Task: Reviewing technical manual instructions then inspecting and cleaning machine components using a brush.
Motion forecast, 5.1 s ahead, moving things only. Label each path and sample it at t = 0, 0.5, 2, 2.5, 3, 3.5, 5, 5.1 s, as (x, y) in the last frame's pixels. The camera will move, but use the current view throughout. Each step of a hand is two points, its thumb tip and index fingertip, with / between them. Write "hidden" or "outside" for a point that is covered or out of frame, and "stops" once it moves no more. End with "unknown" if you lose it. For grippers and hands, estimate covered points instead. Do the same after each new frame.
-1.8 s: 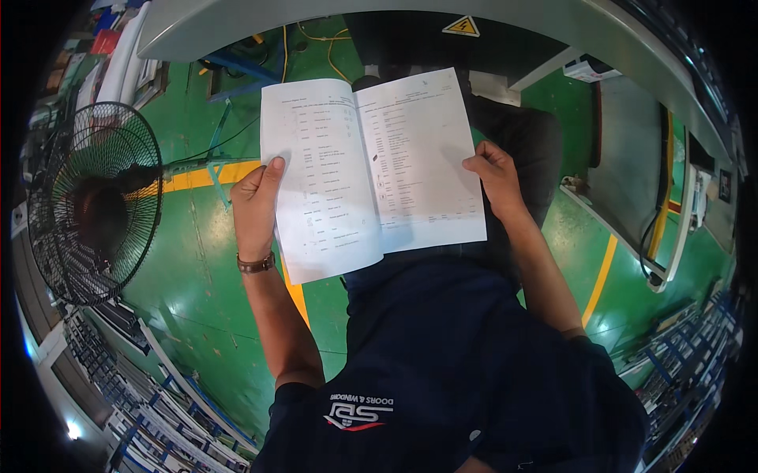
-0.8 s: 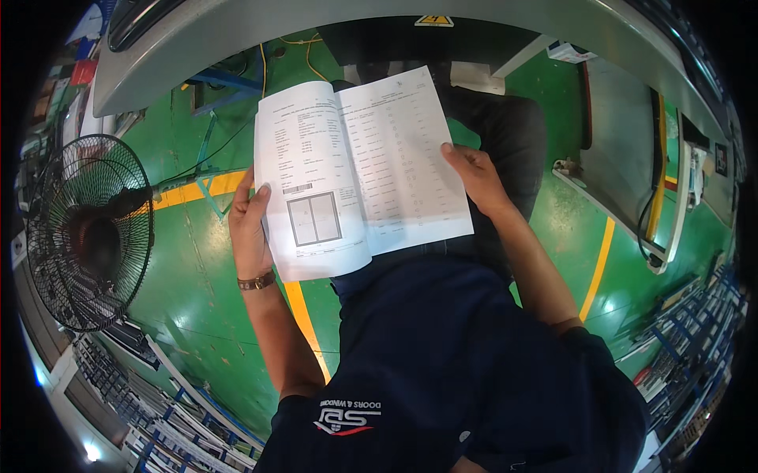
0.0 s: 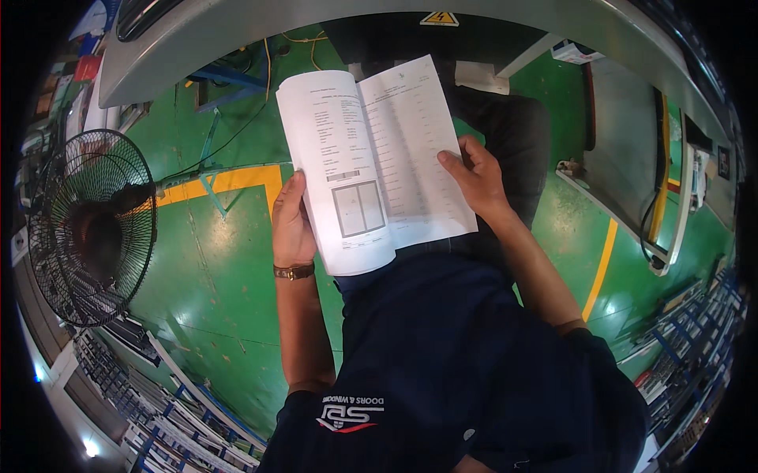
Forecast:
white printed paper manual: (377, 169) (388, 166) (379, 197) (532, 308) hidden hidden hidden hidden
left hand: (298, 173)/(315, 165) (309, 172)/(329, 163) (352, 237)/(328, 180) (473, 380)/(441, 297) unknown
right hand: (442, 161)/(444, 154) (459, 145)/(447, 139) (418, 224)/(393, 169) (441, 431)/(420, 365) unknown

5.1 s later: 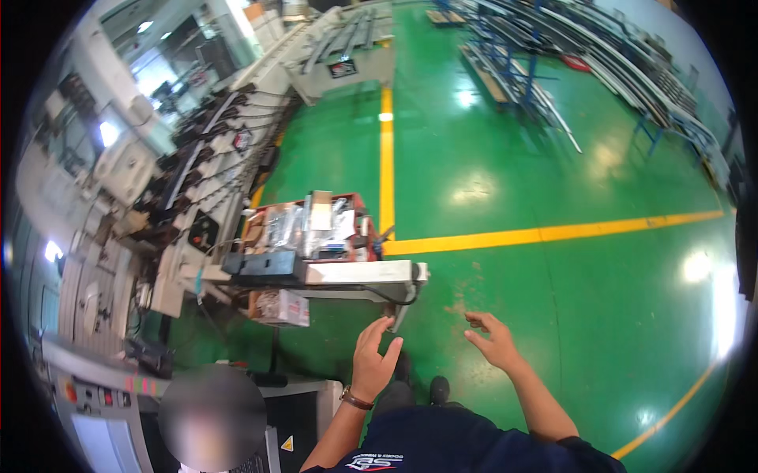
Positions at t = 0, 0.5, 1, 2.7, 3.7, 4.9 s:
dark aluminium profile bar: hidden hidden hidden (151, 164) (151, 164) (144, 186)
left hand: (398, 342)/(390, 322) (441, 237)/(435, 224) (458, 192)/(449, 186) (312, 106)/(306, 113) (203, 141)/(194, 144) (147, 197)/(139, 194)
right hand: (467, 336)/(469, 316) (527, 316)/(527, 320) (549, 267)/(552, 269) (381, 105)/(383, 108) (286, 116)/(288, 118) (239, 128)/(242, 129)

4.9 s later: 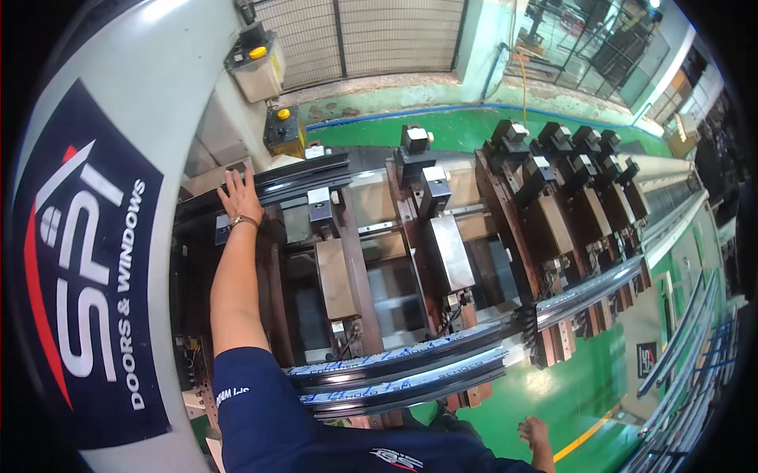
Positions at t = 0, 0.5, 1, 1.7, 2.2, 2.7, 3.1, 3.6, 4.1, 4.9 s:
dark aluminium profile bar: (263, 189) (308, 158) (626, 240) (633, 343) (625, 349) (599, 319) (585, 309) (594, 313) stops
left hand: (260, 207)/(249, 169) (297, 181)/(304, 132) (590, 246)/(618, 184) (620, 343)/(629, 303) (607, 368)/(620, 337) (463, 447)/(452, 436) (444, 459)/(426, 451) outside outside outside
right hand: (527, 419)/(525, 419) (539, 395)/(537, 390) (589, 383)/(586, 375) (585, 367)/(581, 349) (596, 335)/(593, 334) (593, 312)/(590, 312) (597, 311)/(586, 311) (497, 420)/(493, 418) outside/(473, 466) outside

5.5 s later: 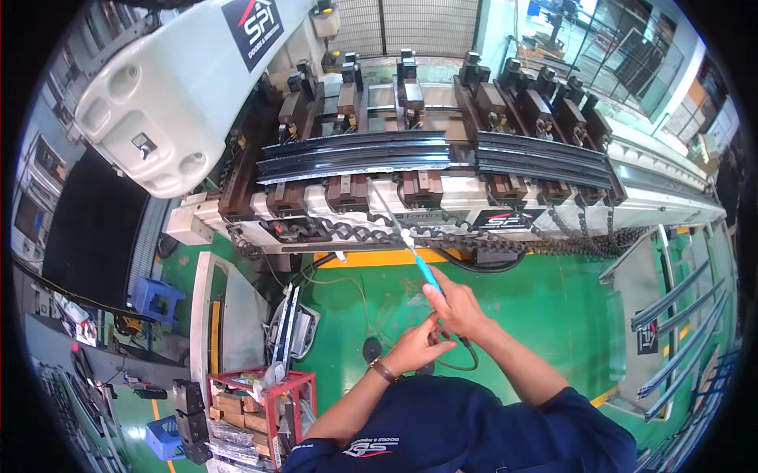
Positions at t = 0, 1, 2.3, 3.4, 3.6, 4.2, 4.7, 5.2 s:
teal air blow gun with hose: (425, 271) (412, 162) (272, 155) (374, 172) (378, 165) (439, 185) (540, 192) (603, 177)
left hand: (452, 346)/(446, 313) (351, 398)/(353, 402) (307, 370)/(309, 374) (308, 351)/(310, 357) (302, 343)/(306, 349) (306, 344)/(307, 348) (313, 326)/(316, 334) (378, 348)/(376, 351)
right hand: (427, 289)/(431, 266) (415, 169)/(422, 190) (286, 160)/(298, 178) (420, 206)/(432, 216) (415, 190)/(429, 195) (468, 210)/(477, 224) (535, 209)/(533, 223) (585, 186)/(578, 201)

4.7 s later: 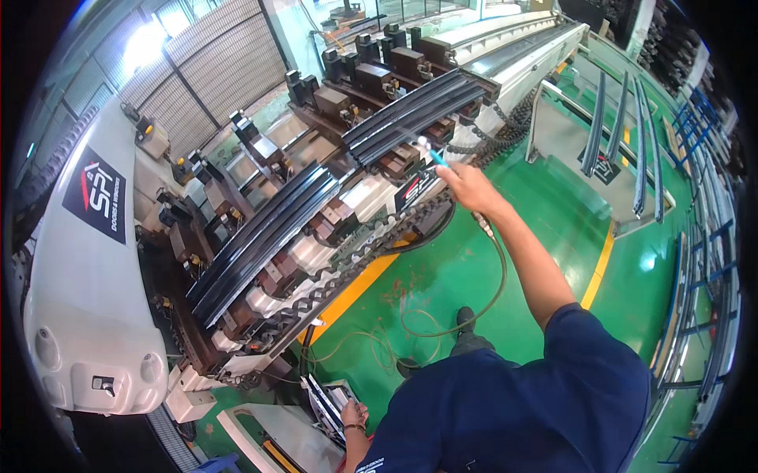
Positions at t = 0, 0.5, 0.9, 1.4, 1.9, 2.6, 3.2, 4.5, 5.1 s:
teal air blow gun with hose: (438, 158) (458, 108) (469, 93) (442, 93) (502, 95) (476, 80) (501, 72) (492, 51) (496, 61)
left hand: (350, 397)/(357, 400) (412, 369)/(412, 372) (421, 356)/(422, 360) (419, 318)/(421, 325) (419, 144)/(426, 149) (421, 131)/(430, 136) (399, 284)/(397, 293) (442, 286)/(442, 293) (447, 281)/(445, 289)
right hand: (439, 168)/(446, 179) (465, 111)/(468, 129) (473, 97)/(480, 115) (451, 95)/(457, 115) (505, 96)/(502, 108) (480, 83)/(485, 98) (502, 75)/(508, 91) (497, 50)/(497, 63) (504, 61)/(505, 75)

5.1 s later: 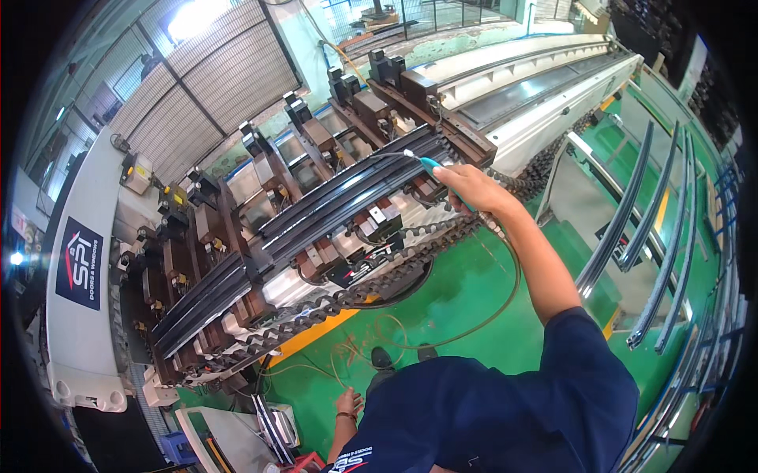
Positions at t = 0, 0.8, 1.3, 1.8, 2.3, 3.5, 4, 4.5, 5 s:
teal air blow gun with hose: (429, 164) (490, 135) (469, 117) (426, 122) (440, 215) (309, 456) (353, 415) (498, 401) (564, 450)
left hand: (350, 386)/(353, 388) (353, 392)/(356, 392) (350, 393)/(352, 395) (356, 409)/(359, 410) (348, 414)/(351, 414) (352, 472)/(359, 470) outside outside outside
right hand: (438, 169)/(444, 188) (488, 142)/(492, 167) (468, 120)/(470, 137) (433, 125)/(437, 144) (444, 228)/(453, 245) (311, 461)/(315, 447) (350, 422)/(364, 414) (494, 414)/(503, 403) (558, 449)/(561, 453)

